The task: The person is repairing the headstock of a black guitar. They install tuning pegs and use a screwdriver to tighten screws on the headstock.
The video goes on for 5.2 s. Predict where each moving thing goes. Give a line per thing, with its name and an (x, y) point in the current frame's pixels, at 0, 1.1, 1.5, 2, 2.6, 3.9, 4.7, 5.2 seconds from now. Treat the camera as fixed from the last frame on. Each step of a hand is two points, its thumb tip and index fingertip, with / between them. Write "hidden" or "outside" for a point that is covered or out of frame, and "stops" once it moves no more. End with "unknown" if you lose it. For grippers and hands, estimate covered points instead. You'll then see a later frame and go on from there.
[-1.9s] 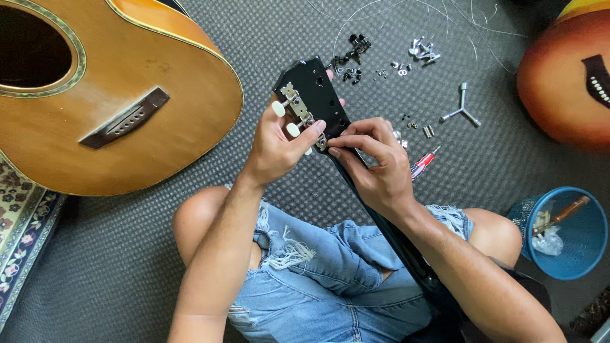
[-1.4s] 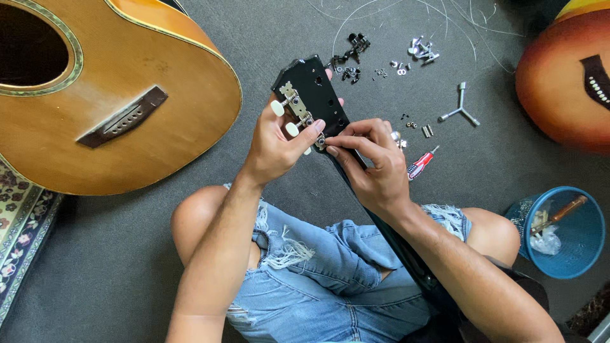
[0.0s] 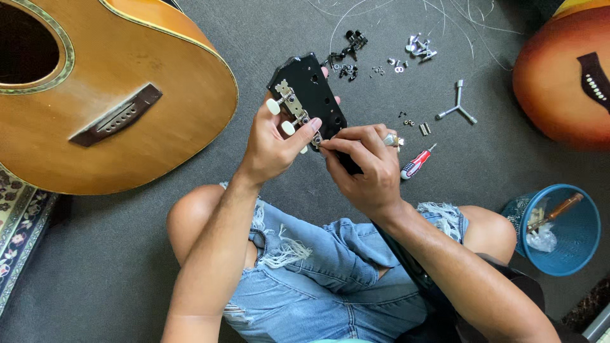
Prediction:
black guitar: (393, 244) (393, 227) (412, 227) (419, 225) (418, 225) (382, 232) (380, 231) (378, 230)
stars-and-stripes screwdriver: (417, 164) (417, 164) (417, 164) (420, 165) (473, 121) (367, 156) (364, 156) (353, 158)
metal tuning peg strip with white knobs: (297, 112) (300, 111) (302, 108) (308, 112) (309, 109) (297, 109) stops
left hand: (329, 125)/(321, 83) (326, 124)/(316, 78) (326, 117)/(322, 70) (324, 121)/(318, 72) (326, 119)/(320, 71) (318, 118)/(320, 79) (320, 117)/(316, 77) (318, 118)/(317, 84)
right hand: (325, 145)/(325, 145) (347, 137)/(347, 124) (457, 100)/(456, 95) (415, 159)/(432, 152) (467, 133)/(479, 121) (371, 169)/(382, 145) (369, 167)/(377, 145) (352, 166)/(361, 146)

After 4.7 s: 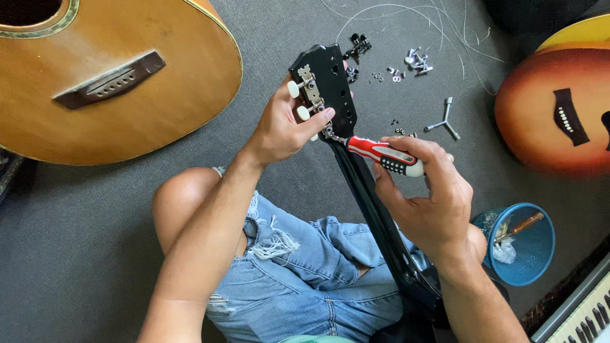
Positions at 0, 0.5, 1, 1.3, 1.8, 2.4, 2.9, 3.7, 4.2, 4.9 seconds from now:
black guitar: (383, 229) (381, 227) (378, 228) (380, 229) (380, 233) (381, 233) (381, 239) (381, 241) (380, 237) (378, 236)
stars-and-stripes screwdriver: (380, 153) (371, 154) (366, 152) (368, 151) (364, 153) (365, 153) (360, 157) (357, 156) stops
left hand: (336, 111)/(337, 70) (334, 111)/(337, 78) (334, 113)/(334, 78) (332, 112)/(336, 76) (334, 113)/(335, 79) (334, 114)/(337, 83) (323, 89)/(328, 74) (317, 91)/(327, 77) stops
right hand: (380, 166)/(393, 144) (367, 162)/(379, 143) (361, 167)/(374, 138) (360, 159)/(388, 140) (362, 163)/(370, 134) (366, 167)/(373, 138) (354, 169)/(368, 142) (355, 174)/(365, 142) (355, 162)/(362, 141) (353, 162)/(365, 145)

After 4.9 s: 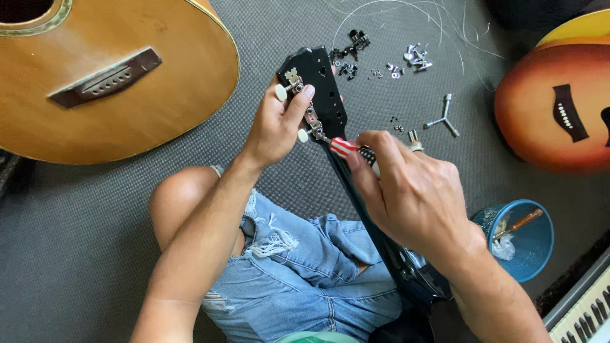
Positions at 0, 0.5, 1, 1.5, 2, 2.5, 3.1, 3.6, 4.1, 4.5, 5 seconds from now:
right hand: (351, 160)/(364, 143) (357, 154)/(376, 145) (355, 167)/(367, 134) (359, 147)/(370, 140) (356, 159)/(355, 136) (356, 155)/(374, 142) (353, 158)/(371, 145) (353, 163)/(361, 144) (358, 155)/(375, 142) (354, 169)/(366, 137) (352, 156)/(370, 146)

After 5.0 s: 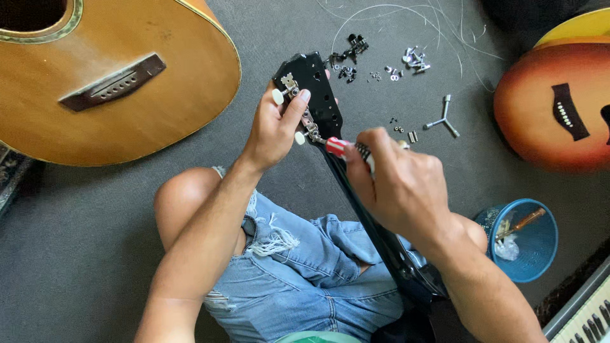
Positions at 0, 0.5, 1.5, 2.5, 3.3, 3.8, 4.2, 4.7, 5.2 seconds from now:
black guitar: (376, 233) (378, 237) (378, 239) (384, 231) (394, 219) (391, 220) (389, 215) (389, 210) (383, 211)
stars-and-stripes screwdriver: (349, 150) (343, 152) (344, 155) (397, 159) (422, 172) (414, 175) stops
left hand: (308, 92)/(318, 77) (307, 94)/(318, 75) (307, 94)/(316, 74) (311, 93)/(322, 73) (329, 103)/(333, 70) (317, 92)/(320, 75) (306, 85)/(299, 94) (305, 83)/(295, 106) (296, 87)/(282, 111)
right hand: (347, 152)/(364, 143) (338, 165)/(350, 139) (342, 160)/(352, 149) (409, 162)/(419, 154) (424, 181)/(419, 163) (417, 185)/(415, 167) (418, 188)/(416, 169) stops

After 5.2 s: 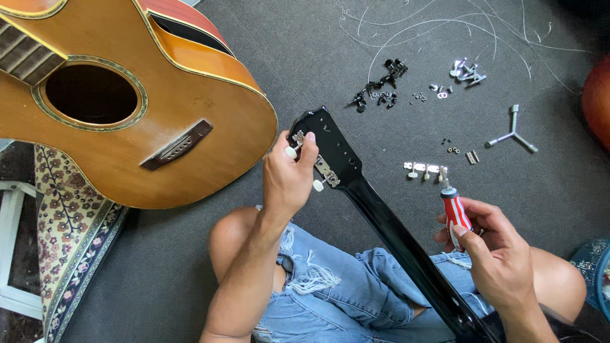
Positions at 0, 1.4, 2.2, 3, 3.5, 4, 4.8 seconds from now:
stars-and-stripes screwdriver: (455, 211) (454, 216) (356, 113) (354, 116) (357, 130) (352, 146) (363, 155)
metal tuning peg strip with white knobs: (317, 160) (324, 151) (323, 149) (324, 151) (324, 152) (318, 157) (319, 157)
left hand: (312, 135)/(304, 156) (315, 135)/(322, 120) (298, 127)/(308, 154) (295, 127)/(306, 157) (324, 133)/(302, 111) (311, 133)/(294, 118) (309, 133)/(297, 118)
right hand: (458, 227)/(455, 205) (425, 216)/(422, 217) (334, 114)/(335, 103) (328, 115)/(333, 90) (334, 131)/(338, 102) (333, 144)/(334, 114) (347, 158)/(345, 130)

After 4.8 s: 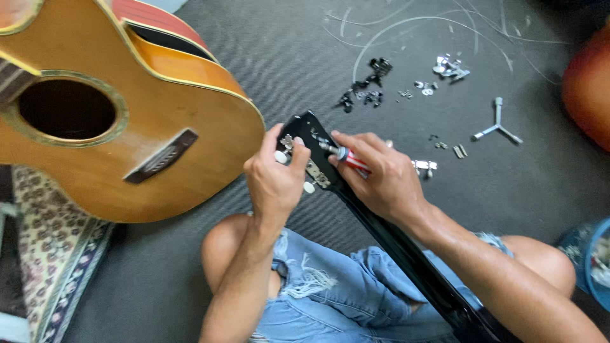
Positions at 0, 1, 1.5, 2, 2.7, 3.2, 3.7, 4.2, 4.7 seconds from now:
black guitar: (404, 255) (422, 263) (421, 252) (413, 240) (381, 241) (369, 246) (380, 252) (394, 252) (398, 252)
stars-and-stripes screwdriver: (352, 159) (453, 113) (419, 96) (421, 95) (321, 123) (308, 123) (312, 122) stops
left hand: (296, 140)/(283, 125) (302, 137)/(292, 130) (303, 135)/(293, 129) (305, 132)/(293, 125) (303, 140)/(289, 132) (300, 144)/(286, 131) (279, 147)/(290, 128) stops
right hand: (336, 162)/(332, 135) (449, 120)/(450, 126) (418, 98)/(417, 105) (417, 100)/(421, 101) (291, 139)/(287, 127) (282, 140)/(282, 133) (290, 137)/(289, 132) (290, 133)/(299, 134) (293, 130)/(307, 131)

